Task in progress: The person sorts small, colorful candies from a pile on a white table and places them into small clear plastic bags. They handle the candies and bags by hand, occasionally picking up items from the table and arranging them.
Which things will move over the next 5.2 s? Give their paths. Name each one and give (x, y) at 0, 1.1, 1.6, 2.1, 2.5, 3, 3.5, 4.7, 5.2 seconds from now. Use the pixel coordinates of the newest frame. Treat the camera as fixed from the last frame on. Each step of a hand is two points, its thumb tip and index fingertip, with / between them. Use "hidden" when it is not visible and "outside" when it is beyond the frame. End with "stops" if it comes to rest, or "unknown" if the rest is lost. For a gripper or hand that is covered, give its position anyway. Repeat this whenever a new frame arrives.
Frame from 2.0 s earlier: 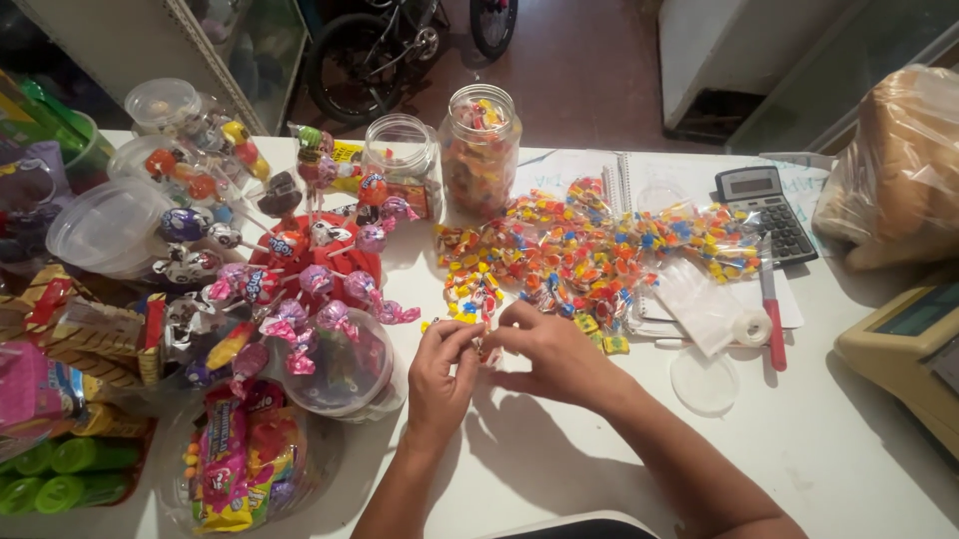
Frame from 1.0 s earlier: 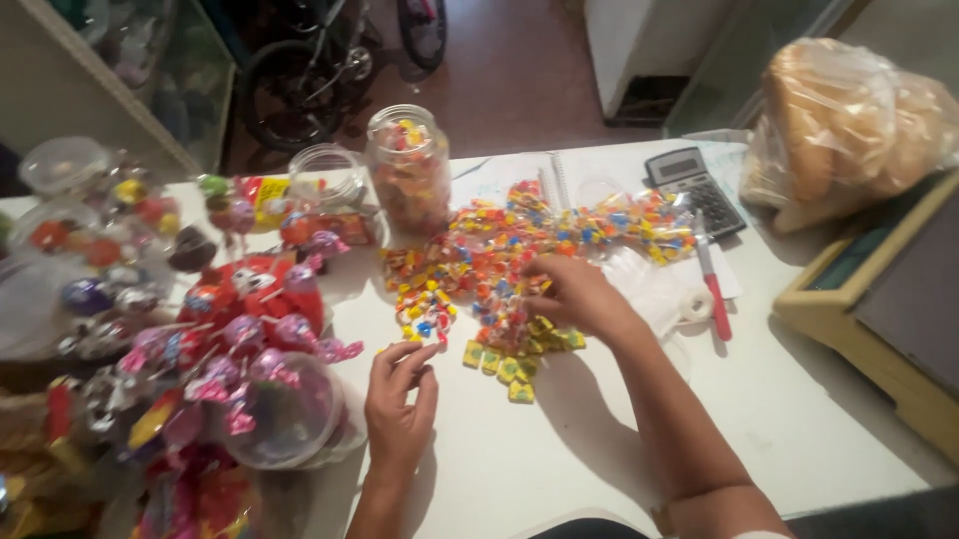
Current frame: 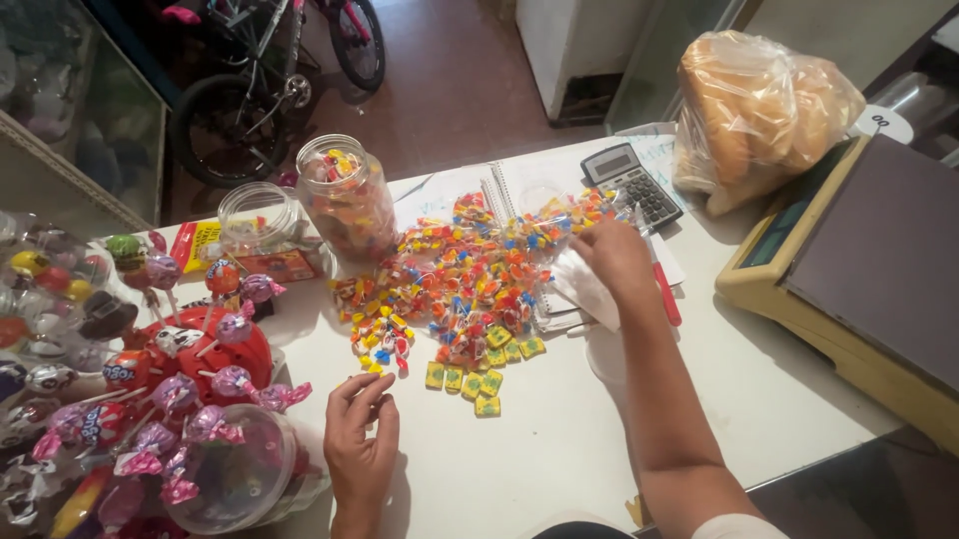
small clear plastic candy bag: (586, 284) (400, 391) (399, 421) (397, 425) (398, 427) (383, 443) (388, 480) (395, 465) (384, 450)
left hand: (386, 402)/(390, 376) (387, 394)/(383, 383) (383, 393)/(384, 407) (397, 391)/(385, 386) (392, 393)/(376, 393) (373, 403)/(367, 408) (389, 426)/(386, 426) (386, 409)/(373, 422) (374, 405)/(351, 384)
right hand: (569, 240)/(574, 255) (410, 360)/(417, 352) (404, 410)/(384, 348) (387, 420)/(381, 395) (389, 404)/(386, 399) (402, 352)/(401, 350) (334, 393)/(324, 344) (369, 370)/(377, 378) (368, 376)/(365, 366)

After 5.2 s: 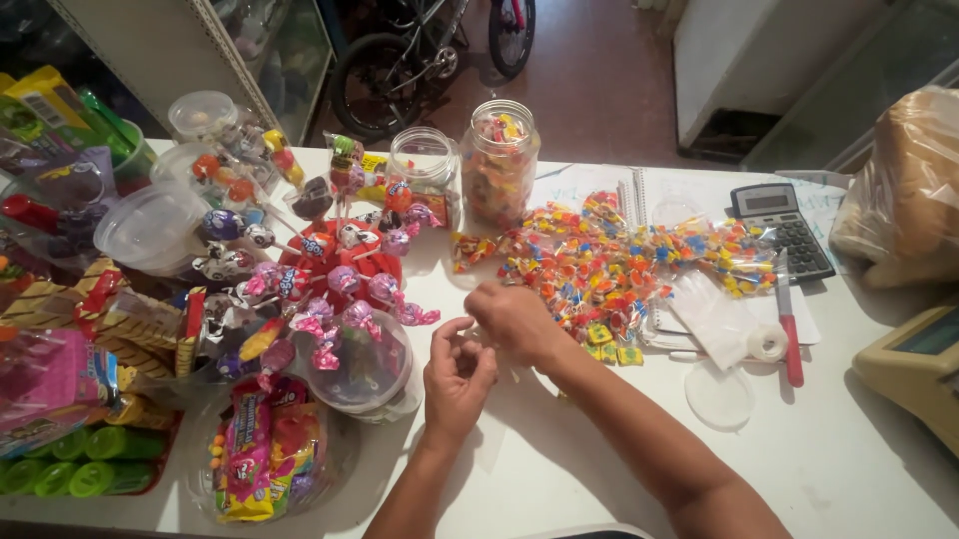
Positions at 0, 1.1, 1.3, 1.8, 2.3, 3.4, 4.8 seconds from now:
small clear plastic candy bag: (487, 395) (492, 394) (495, 395) (492, 395) (494, 396) (500, 378) (497, 377)
right hand: (478, 328)/(479, 318) (515, 361)/(525, 374) (521, 359)/(532, 374) (514, 374)/(528, 385) (520, 369)/(528, 383) (519, 342)/(517, 328) (525, 352)/(514, 345)

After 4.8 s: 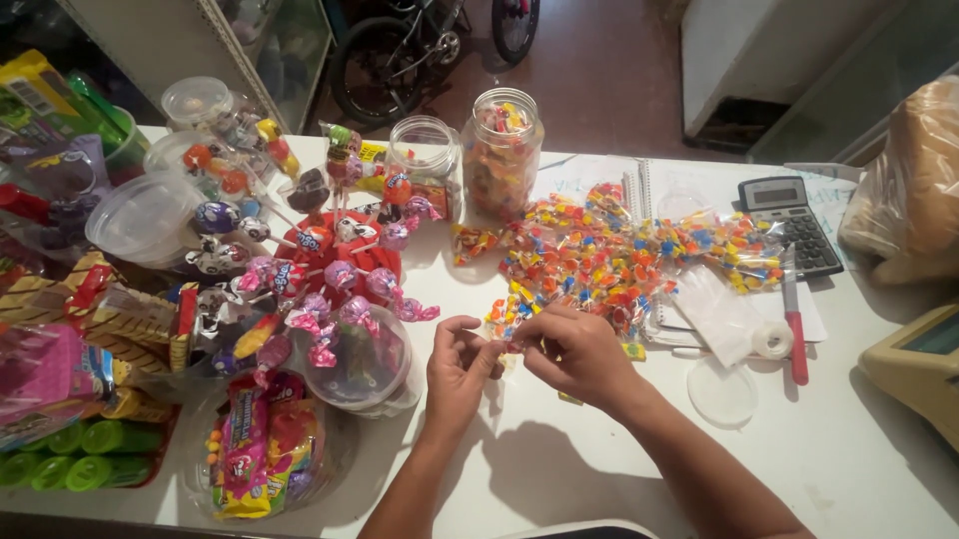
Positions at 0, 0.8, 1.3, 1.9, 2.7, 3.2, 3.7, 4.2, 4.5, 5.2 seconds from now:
left hand: (498, 343)/(479, 325) (486, 336)/(479, 326) (484, 337)/(478, 326) (472, 335)/(472, 322) (472, 336)/(471, 322) (474, 337)/(473, 324) (478, 334)/(478, 323) (489, 345)/(507, 339) (506, 346)/(510, 334) (471, 332)/(474, 302)
right hand: (527, 345)/(517, 338) (517, 342)/(512, 341) (517, 334)/(521, 330) (511, 336)/(515, 336) (501, 344)/(505, 334) (522, 343)/(512, 348) (523, 333)/(521, 340) (526, 336)/(524, 345) (523, 346)/(516, 356) (510, 355)/(502, 342)

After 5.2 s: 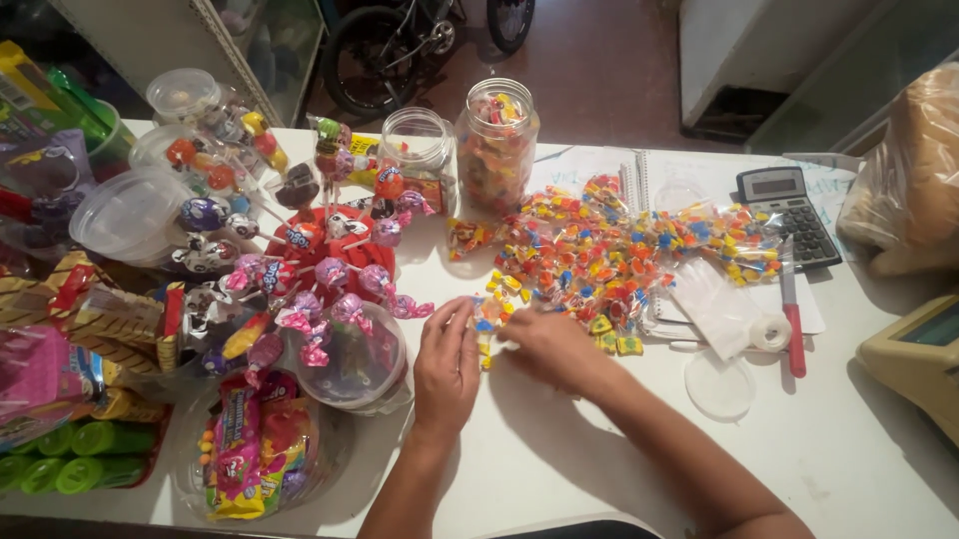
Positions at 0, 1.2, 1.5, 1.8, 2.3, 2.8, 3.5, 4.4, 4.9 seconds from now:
small clear plastic candy bag: (482, 356) (480, 353) (479, 355) (481, 355) (470, 343) (470, 348) (477, 350) (481, 350) (471, 336)
left hand: (467, 330)/(469, 300) (483, 343)/(479, 308) (484, 346)/(480, 307) (488, 345)/(485, 309) (473, 340)/(464, 299) (479, 340)/(468, 301) (485, 346)/(474, 304) (490, 348)/(480, 306) (476, 340)/(464, 301)
right hand: (507, 352)/(499, 339) (514, 348)/(502, 341) (499, 351)/(492, 348) (500, 340)/(489, 340) (511, 326)/(489, 307) (507, 358)/(501, 350) (509, 345)/(501, 346) (493, 341)/(484, 337) (511, 342)/(503, 338)

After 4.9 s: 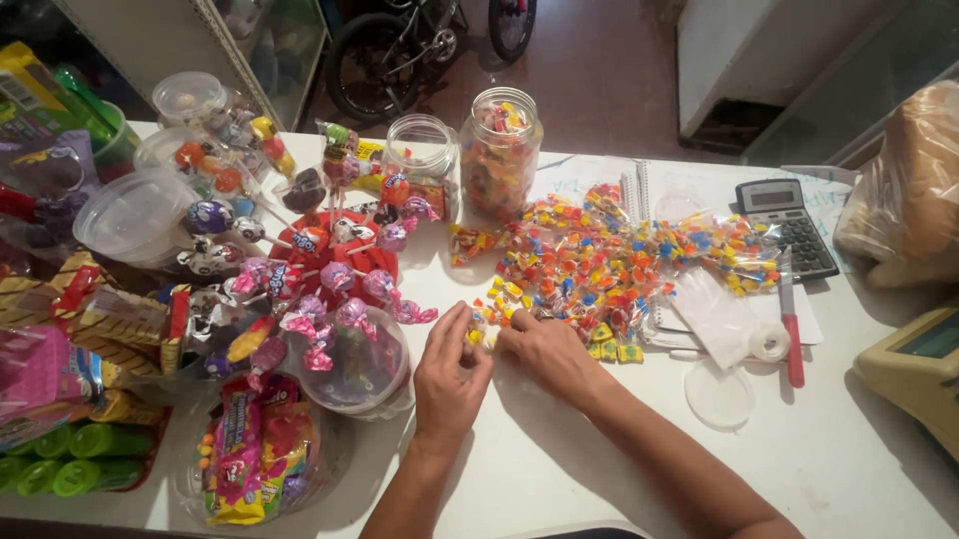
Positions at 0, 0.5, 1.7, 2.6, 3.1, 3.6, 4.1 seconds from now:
small clear plastic candy bag: (474, 341) (474, 344) (489, 345) (556, 399) (619, 399) (632, 362) (631, 367)
roll of clear tape: (769, 343) (769, 343) (769, 343) (769, 343) (769, 343) (780, 344) (791, 345)
left hand: (479, 345)/(468, 306) (481, 346)/(469, 308) (491, 354)/(494, 315) (560, 388)/(576, 375) (643, 387)/(641, 386) (656, 342)/(651, 334) (680, 373)/(669, 355)
right hand: (513, 347)/(504, 344) (530, 326)/(526, 326) (519, 350)/(509, 353) (570, 401)/(567, 394) (644, 385)/(651, 383) (730, 349)/(734, 322) (801, 360)/(793, 359)

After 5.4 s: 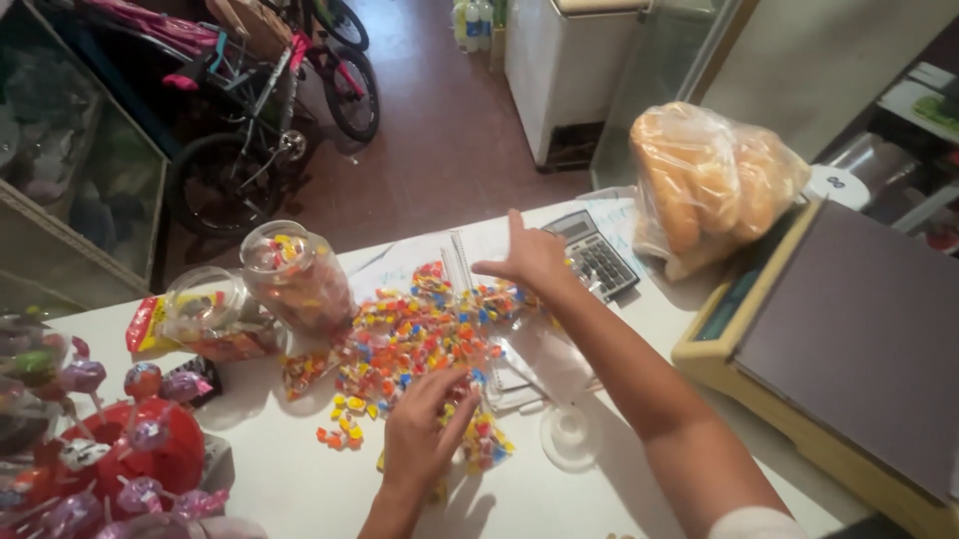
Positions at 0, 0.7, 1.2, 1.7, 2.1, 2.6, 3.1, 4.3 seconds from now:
round translucent plastic lid: hidden (478, 252) (466, 260) (520, 489) (529, 501) (522, 495) (526, 503) (517, 503)
left hand: (476, 396)/(472, 371) (420, 421)/(414, 397) (419, 436)/(411, 409) (476, 501)/(461, 480) (509, 499)/(487, 500) (497, 495)/(490, 494) (529, 504)/(523, 501) (451, 439)/(439, 417)
right hand: (470, 269)/(514, 213) (461, 289)/(490, 220) (446, 299)/(466, 201) (504, 503)/(535, 409) (512, 534)/(543, 438) outside/(525, 440) (517, 538)/(525, 432) (499, 429)/(525, 359)

